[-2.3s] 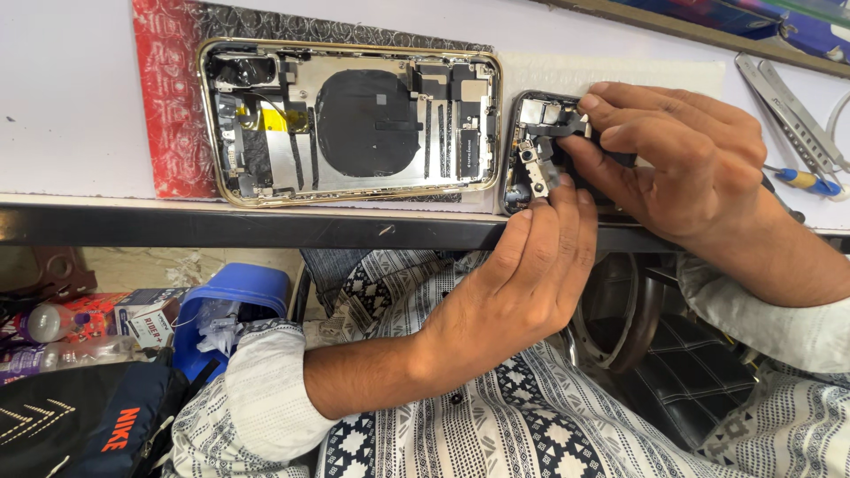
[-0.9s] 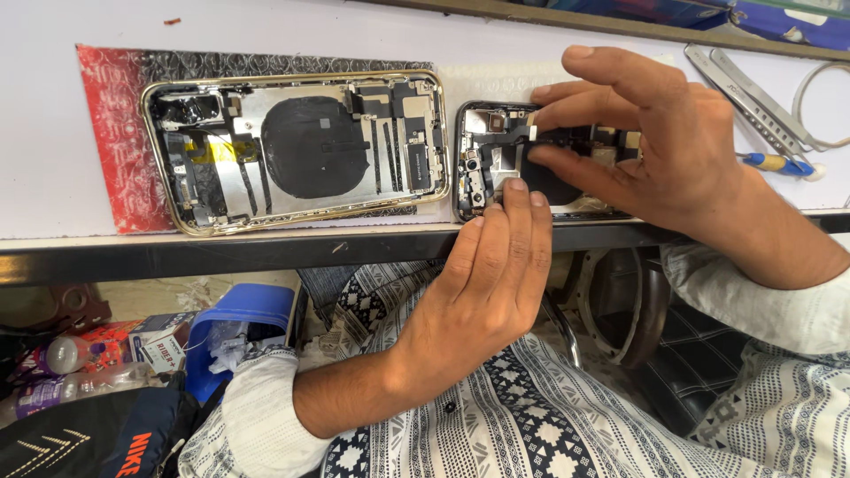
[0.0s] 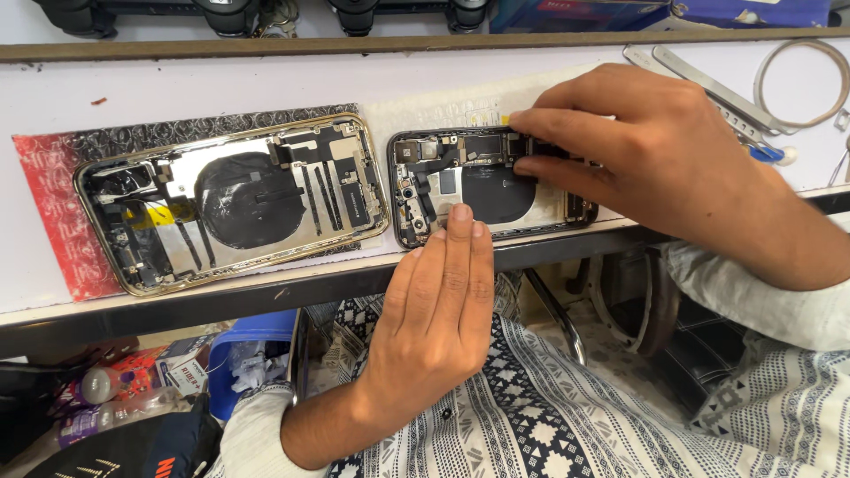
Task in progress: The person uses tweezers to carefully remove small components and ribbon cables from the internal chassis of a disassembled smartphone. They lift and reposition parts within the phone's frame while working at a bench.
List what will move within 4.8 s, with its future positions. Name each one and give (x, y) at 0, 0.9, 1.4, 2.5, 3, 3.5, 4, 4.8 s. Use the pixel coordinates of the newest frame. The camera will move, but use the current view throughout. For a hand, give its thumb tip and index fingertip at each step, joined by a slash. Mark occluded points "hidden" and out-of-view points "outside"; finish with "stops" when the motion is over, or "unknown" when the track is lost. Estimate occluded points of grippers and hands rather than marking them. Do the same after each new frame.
left hand: (462, 266)/(476, 228) (470, 265)/(481, 226) (441, 246)/(419, 136) (432, 152)/(426, 62) (464, 163)/(474, 131) (446, 168)/(453, 144) (433, 158)/(461, 120) (468, 174)/(467, 145)
right hand: (531, 169)/(524, 121) (517, 157)/(523, 120) (515, 162)/(516, 97) (510, 174)/(515, 132) (515, 175)/(520, 129) (513, 176)/(517, 131) (514, 171)/(518, 126) (657, 151)/(675, 98)

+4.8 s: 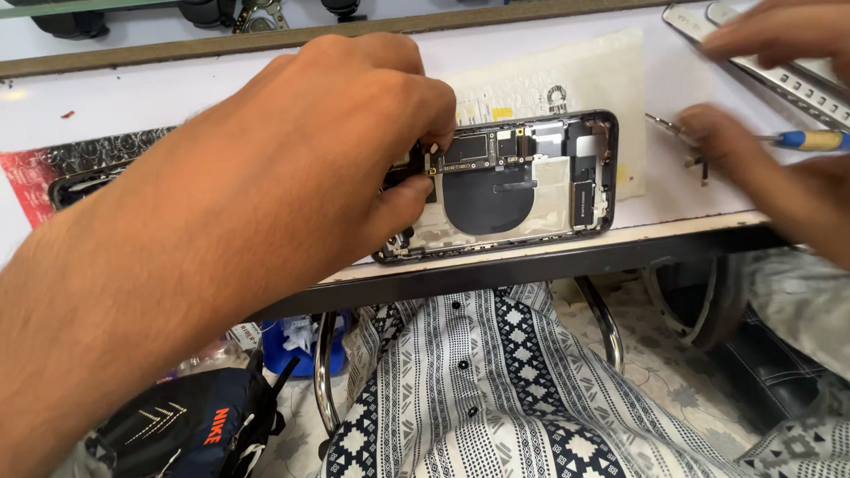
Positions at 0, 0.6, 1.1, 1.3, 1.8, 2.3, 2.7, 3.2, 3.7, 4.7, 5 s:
left hand: (417, 183)/(415, 147) (415, 194)/(414, 157) (402, 168)/(408, 151) (391, 175)/(409, 149) (394, 183)/(417, 157) (398, 189)/(423, 180) (398, 190)/(413, 169) (406, 190)/(428, 174) (409, 187)/(428, 175) (387, 182)/(407, 165) (390, 182)/(410, 168)
right hand: (698, 132)/(729, 59) (704, 195)/(727, 148) (492, 181)/(484, 140) (493, 171)/(494, 144) (497, 173)/(500, 134) (492, 178)/(501, 149) (488, 178)/(500, 146) (491, 179)/(494, 139) (492, 178)/(502, 149) (504, 171)/(501, 147) (509, 170)/(501, 146)

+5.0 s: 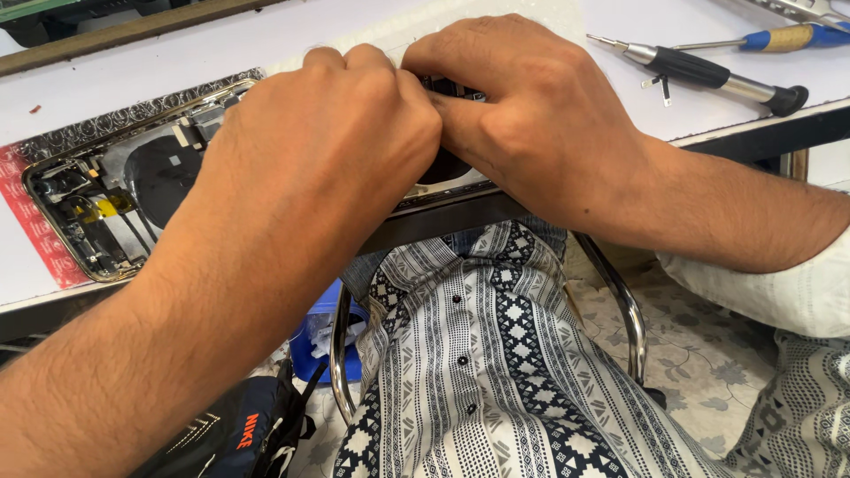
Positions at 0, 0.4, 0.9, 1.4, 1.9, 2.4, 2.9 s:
perforated steel tweezers: (804, 8) (804, 8) (804, 8) (804, 8) (804, 8) outside outside
left hand: (323, 150)/(339, 133) (326, 156)/(343, 143) (293, 180)/(317, 159) (326, 102)/(338, 91) (330, 145)/(359, 121) (313, 142)/(344, 105) (330, 149)/(355, 124)
right hand: (438, 122)/(424, 98) (438, 123)/(420, 98) (436, 118)/(425, 97) (688, 70)/(684, 34) (818, 15)/outside (755, 22)/outside outside

